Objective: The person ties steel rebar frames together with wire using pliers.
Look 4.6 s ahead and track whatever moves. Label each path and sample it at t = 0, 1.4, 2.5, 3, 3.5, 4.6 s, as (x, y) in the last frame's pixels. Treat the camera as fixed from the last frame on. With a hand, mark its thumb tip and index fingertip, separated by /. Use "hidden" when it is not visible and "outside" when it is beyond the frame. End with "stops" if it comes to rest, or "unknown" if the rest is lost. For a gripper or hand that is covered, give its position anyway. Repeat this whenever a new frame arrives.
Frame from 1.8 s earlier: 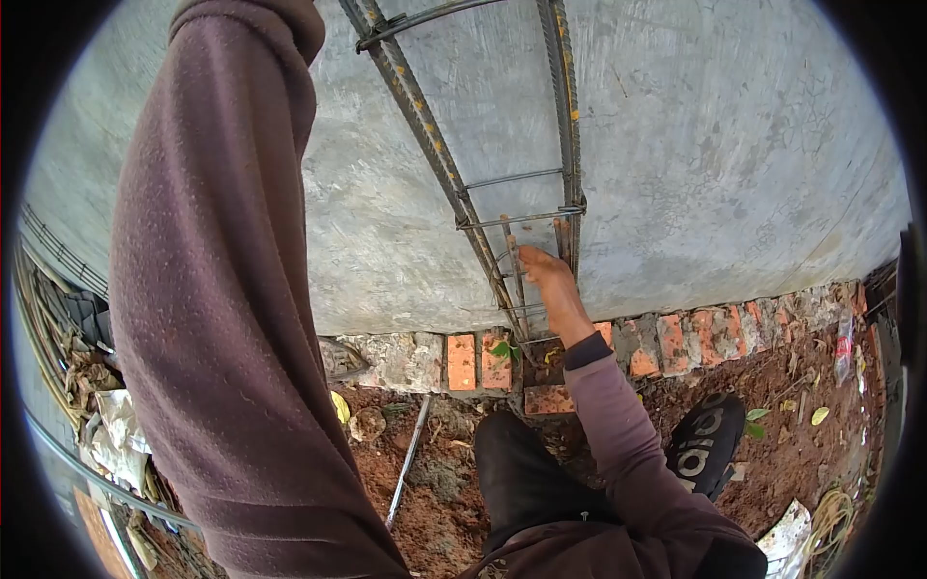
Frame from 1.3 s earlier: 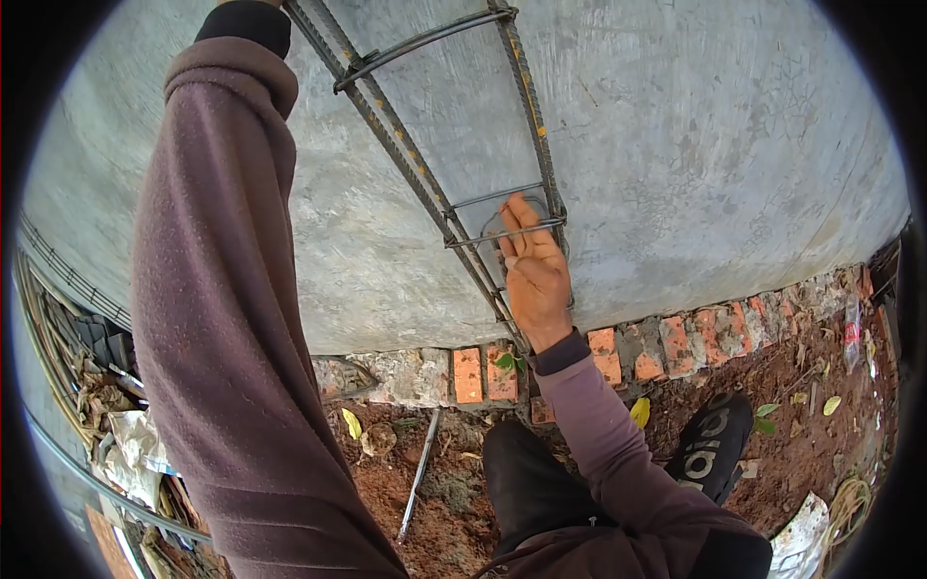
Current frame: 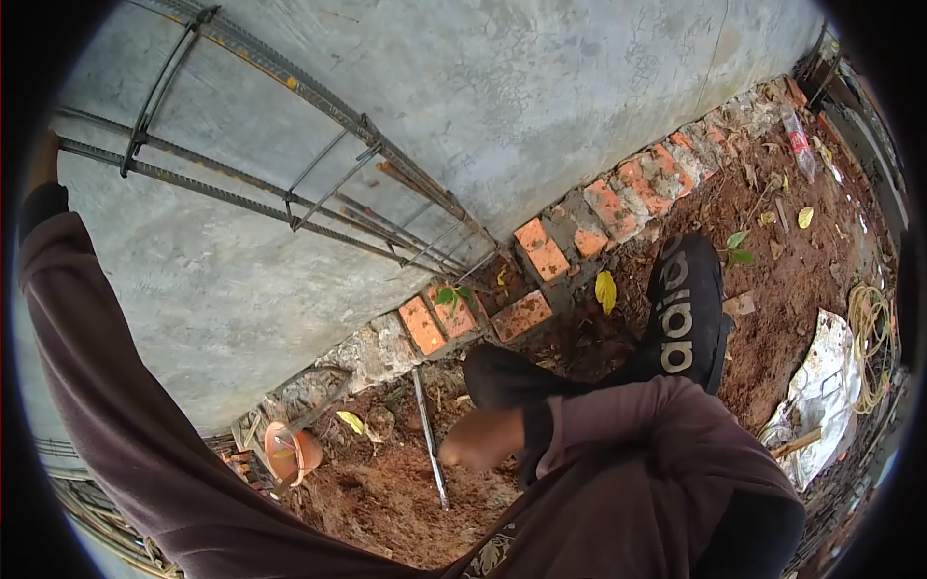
thin steel tie wire strands: hidden (542, 247) (574, 204) (565, 205) (561, 210) (560, 218)
right hand: (464, 470)/(470, 468) (584, 235)/(585, 230) (594, 184)/(585, 193) (594, 178)/(587, 182) (590, 183)/(580, 184) (616, 157)/(596, 155)

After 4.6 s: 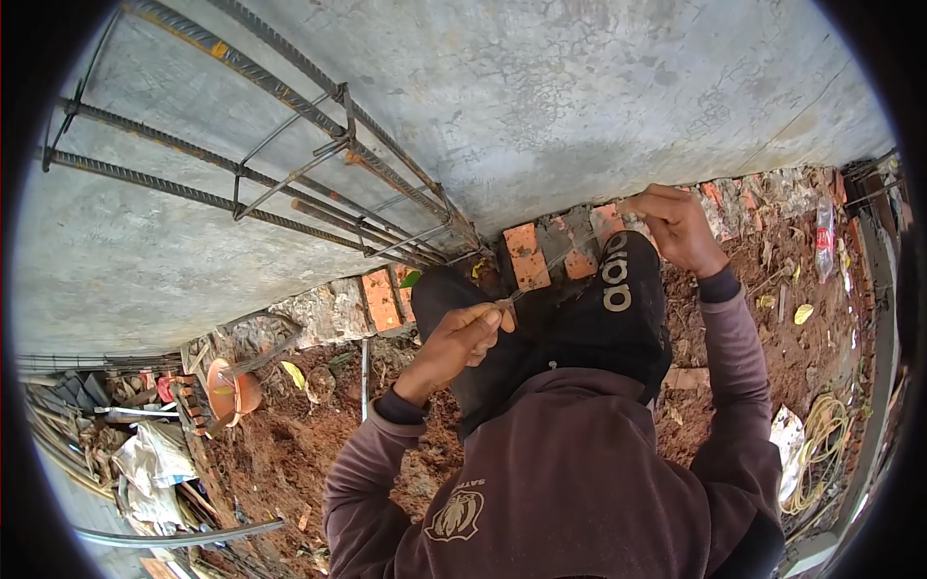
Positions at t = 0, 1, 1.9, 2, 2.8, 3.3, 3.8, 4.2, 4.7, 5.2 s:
thin steel tie wire strands: (558, 268) (506, 293) (437, 302) (430, 303) (418, 287) (422, 280) (437, 302) (478, 317) (443, 332) (426, 335)
left hand: (498, 311)/(510, 329) (494, 296)/(510, 292) (431, 307)/(416, 289) (409, 304)/(394, 292) (411, 298)/(415, 280) (420, 296)/(435, 284) (414, 302)/(422, 289) (341, 313)/(348, 304) (284, 324)/(282, 312) (258, 317)/(255, 302)
right hand: (648, 215)/(626, 205) (533, 292)/(515, 282) (443, 295)/(443, 296) (441, 300)/(441, 300) (432, 285)/(419, 266) (436, 283)/(426, 271) (449, 321)/(468, 305) (537, 305)/(531, 300) (526, 329)/(530, 332) (517, 338)/(510, 350)

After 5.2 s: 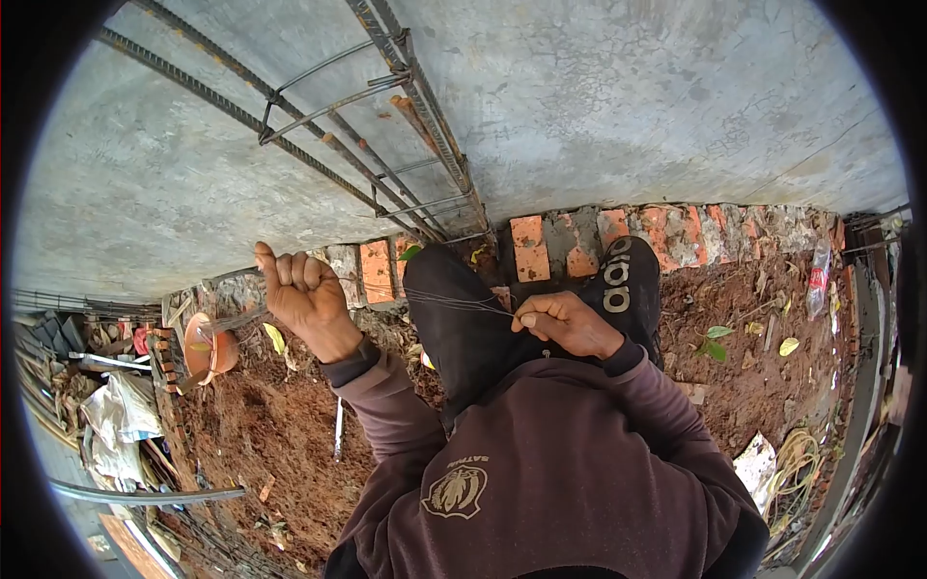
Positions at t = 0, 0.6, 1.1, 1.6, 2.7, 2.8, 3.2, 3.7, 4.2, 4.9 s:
thin steel tie wire strands: (435, 300) (432, 276) (499, 267) (515, 257) (487, 229) (488, 230) (492, 234) (489, 229) (491, 228) (483, 231)
left hand: (258, 259)/(257, 242) (350, 244)/(360, 234) (456, 250)/(466, 256) (506, 251)/(516, 250) (464, 229)/(477, 233) (464, 229)/(478, 232) (471, 235)/(476, 233) (475, 238)/(475, 228) (480, 237)/(477, 230) (491, 242)/(479, 233)
right hand: (525, 317)/(516, 329) (473, 321)/(461, 280) (514, 279)/(515, 279) (520, 269)/(514, 275) (512, 229)/(500, 227) (508, 229)/(493, 224) (501, 227)/(494, 229) (498, 220)/(494, 218) (500, 217)/(494, 218) (493, 222)/(493, 229)

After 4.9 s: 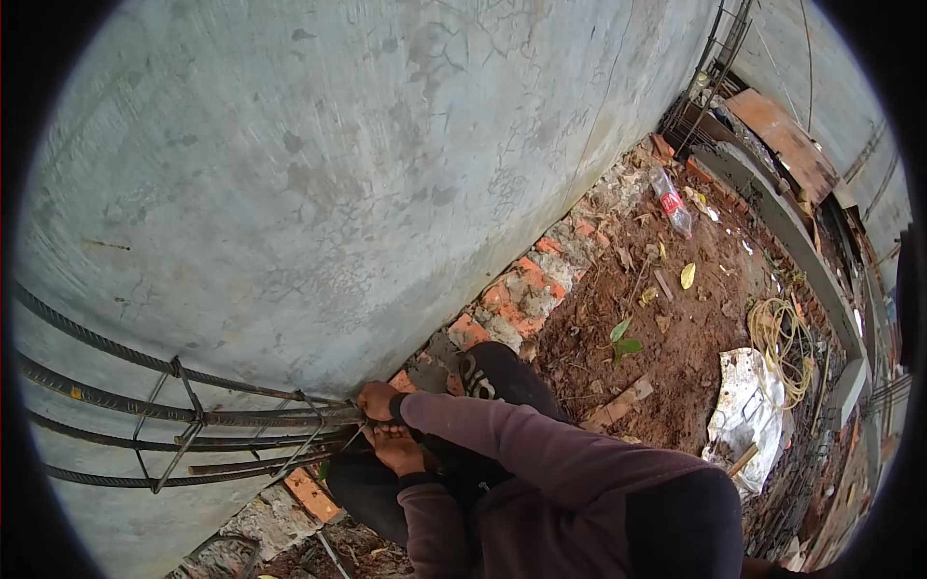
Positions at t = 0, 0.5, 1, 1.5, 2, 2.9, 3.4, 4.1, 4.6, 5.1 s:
left hand: (375, 427)/(363, 422) (377, 424)/(364, 416) (372, 422)/(359, 414) (372, 428)/(368, 413) (357, 423)/(364, 416) unknown
right hand: (366, 408)/(370, 412) (383, 407)/(371, 408) (393, 426)/(392, 418) (344, 442)/(346, 448) (357, 403)/(353, 405) unknown

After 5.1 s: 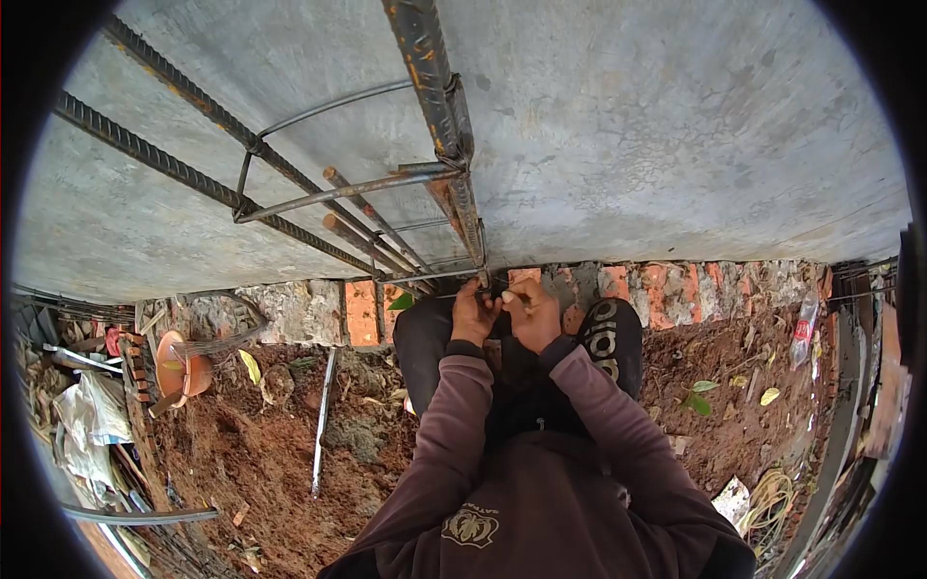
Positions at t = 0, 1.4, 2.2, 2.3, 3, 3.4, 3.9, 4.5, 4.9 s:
left hand: (474, 281)/(480, 281) (490, 304)/(493, 301) (488, 301)/(491, 298) (488, 301)/(490, 296) (494, 305)/(492, 295) (491, 303)/(491, 294) (490, 303)/(498, 302) (516, 315)/(511, 300) (517, 307)/(511, 292)
right hand: (509, 299)/(509, 291) (500, 281)/(497, 276) (508, 294)/(496, 283) (509, 296)/(497, 286) (502, 309)/(499, 301) (493, 307)/(498, 298) (501, 292)/(499, 296) (573, 377)/(570, 370) (547, 403)/(546, 397)

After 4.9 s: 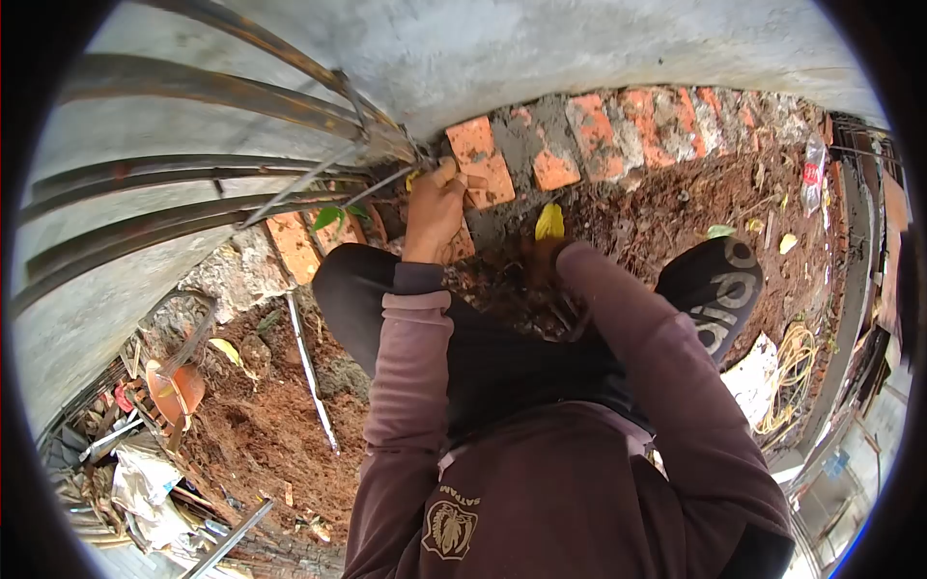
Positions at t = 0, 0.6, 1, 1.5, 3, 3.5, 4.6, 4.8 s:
metal pincer pliers: hidden hidden hidden (643, 202) (591, 102) (596, 112) (768, 76) (683, 106)
left hand: (462, 174)/(451, 157) (460, 175)/(472, 172) (459, 175)/(473, 173) (461, 173)/(458, 156) (469, 186)/(450, 162) stops
right hand: (542, 279)/(538, 271) (547, 310)/(546, 297) (531, 332)/(526, 329) (663, 155)/(659, 151) (629, 121)/(608, 83) (650, 135)/(641, 95) (743, 80)/(757, 73) (670, 138)/(673, 114)

